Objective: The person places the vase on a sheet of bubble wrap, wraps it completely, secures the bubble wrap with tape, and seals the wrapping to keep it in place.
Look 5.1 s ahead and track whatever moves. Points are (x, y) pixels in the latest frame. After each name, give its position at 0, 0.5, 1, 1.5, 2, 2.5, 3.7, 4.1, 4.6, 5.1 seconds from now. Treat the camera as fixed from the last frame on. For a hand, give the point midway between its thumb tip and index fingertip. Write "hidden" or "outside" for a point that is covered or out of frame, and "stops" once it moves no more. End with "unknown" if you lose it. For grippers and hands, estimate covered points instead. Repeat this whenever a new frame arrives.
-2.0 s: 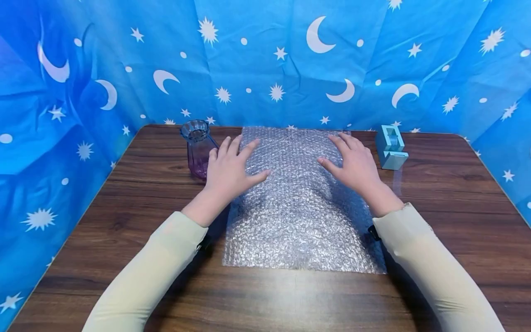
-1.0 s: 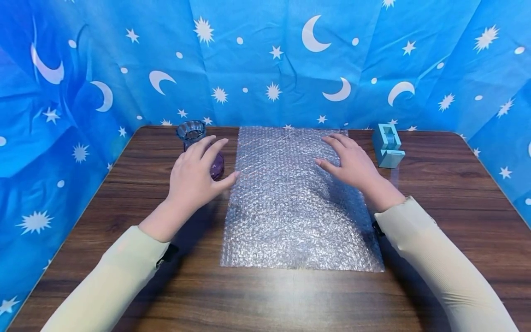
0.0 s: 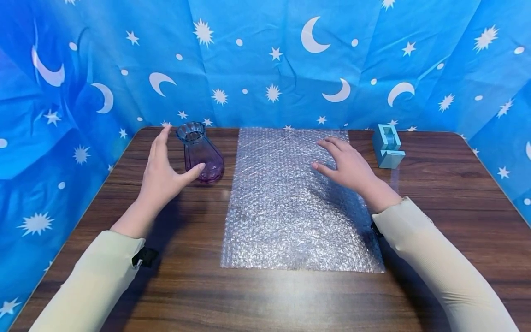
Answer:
purple and blue glass vase: (201, 155) (201, 155) (201, 155) (201, 155) (201, 155) (201, 155) (193, 149) (197, 143) (216, 145) (233, 148)
left hand: (177, 145) (176, 144) (178, 148) (182, 153) (190, 154) (193, 157) (183, 153) (185, 149) (203, 151) (219, 152)

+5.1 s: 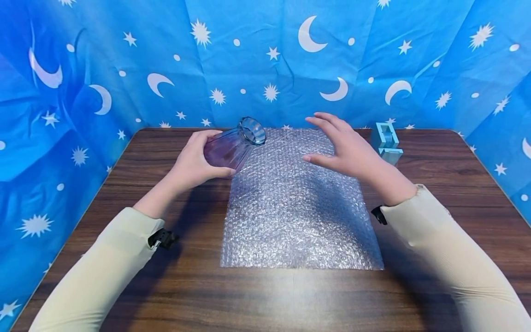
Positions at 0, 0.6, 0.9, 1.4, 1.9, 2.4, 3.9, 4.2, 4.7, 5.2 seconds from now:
purple and blue glass vase: (231, 148) (253, 154) (261, 159) (272, 164) (280, 167) (285, 169) (288, 186) (292, 194) (305, 210) (309, 214)
left hand: (218, 152) (233, 157) (240, 162) (250, 165) (259, 168) (265, 168) (271, 188) (274, 195) (285, 209) (290, 212)
right hand: (294, 140) (278, 150) (274, 154) (272, 162) (269, 165) (272, 169) (279, 186) (283, 193) (295, 208) (300, 211)

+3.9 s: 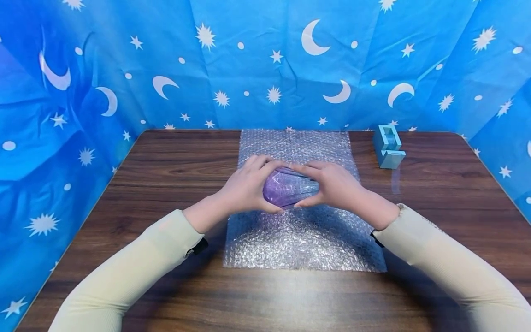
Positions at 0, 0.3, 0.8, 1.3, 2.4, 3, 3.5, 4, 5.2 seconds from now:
purple and blue glass vase: (291, 187) (295, 195) (307, 211) (312, 215) (312, 217) (308, 217) stops
left hand: (273, 189) (277, 196) (288, 210) (292, 212) (293, 217) (281, 213) (252, 248) (259, 252) (278, 242)
right hand: (282, 187) (286, 194) (298, 209) (303, 212) stops

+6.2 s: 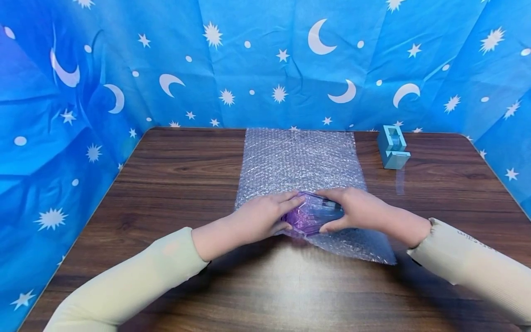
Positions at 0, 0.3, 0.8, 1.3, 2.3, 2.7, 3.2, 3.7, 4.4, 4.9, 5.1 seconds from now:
purple and blue glass vase: (312, 213) (313, 212) (310, 209) (311, 209) (312, 205) (311, 202) (313, 197) (309, 197) (304, 197) stops
clear bubble wrap sheet: (303, 190) (303, 189) (302, 185) (303, 182) (303, 181) stops
left hand: (287, 212) (288, 209) (287, 202) (287, 200) (293, 203) (293, 198) (295, 193) (293, 194) (286, 207) (280, 216) (281, 209)
right hand: (305, 209) (306, 207) (309, 223) (303, 202) (300, 197) (302, 199) (298, 236) (293, 193) (287, 191) (288, 186) (288, 187)

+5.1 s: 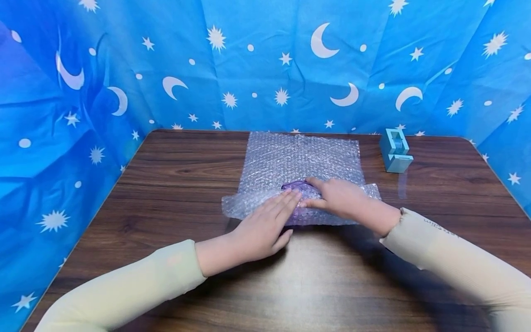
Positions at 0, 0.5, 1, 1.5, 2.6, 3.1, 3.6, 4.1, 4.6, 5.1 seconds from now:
left hand: (284, 212) (292, 206) (293, 203) (294, 199) (290, 191) (288, 188) (289, 191) (291, 197) (293, 193) (295, 198)
right hand: (291, 189) (295, 191) (295, 189) (300, 180) (292, 200) (287, 195) (291, 199) (292, 192) (293, 190) (295, 195)

